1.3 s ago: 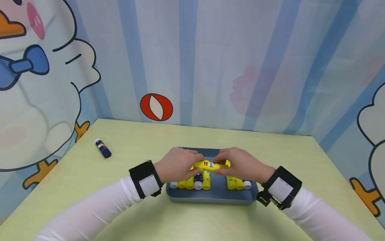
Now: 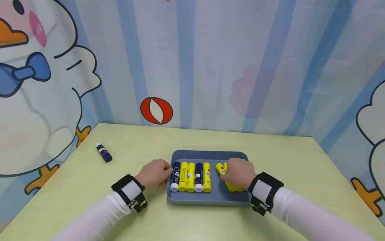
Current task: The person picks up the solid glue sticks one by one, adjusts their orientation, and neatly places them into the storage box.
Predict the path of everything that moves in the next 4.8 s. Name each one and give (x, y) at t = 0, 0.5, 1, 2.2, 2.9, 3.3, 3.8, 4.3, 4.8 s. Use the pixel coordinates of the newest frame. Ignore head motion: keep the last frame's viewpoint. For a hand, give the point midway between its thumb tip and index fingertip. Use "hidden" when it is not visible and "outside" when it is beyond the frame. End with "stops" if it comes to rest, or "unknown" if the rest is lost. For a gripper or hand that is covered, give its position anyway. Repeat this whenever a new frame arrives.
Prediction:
navy blue glue stick with white end: (104, 153) (104, 153) (104, 153) (104, 153) (104, 152) (106, 149) (138, 135) (185, 149) (198, 166)
left hand: (173, 171) (173, 171) (173, 171) (148, 151) (110, 153) (112, 153) (142, 139) (181, 155) (193, 167)
right hand: (222, 173) (220, 177) (227, 172) (245, 170) (245, 169) (245, 169) (245, 163) (213, 149) (204, 165)

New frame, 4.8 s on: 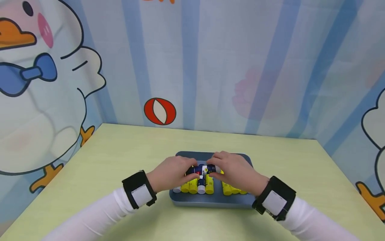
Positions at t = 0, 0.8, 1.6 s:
navy blue glue stick with white end: (202, 169) (221, 165) (217, 177)
left hand: (197, 170) (179, 160) (174, 172)
right hand: (207, 167) (221, 168) (215, 178)

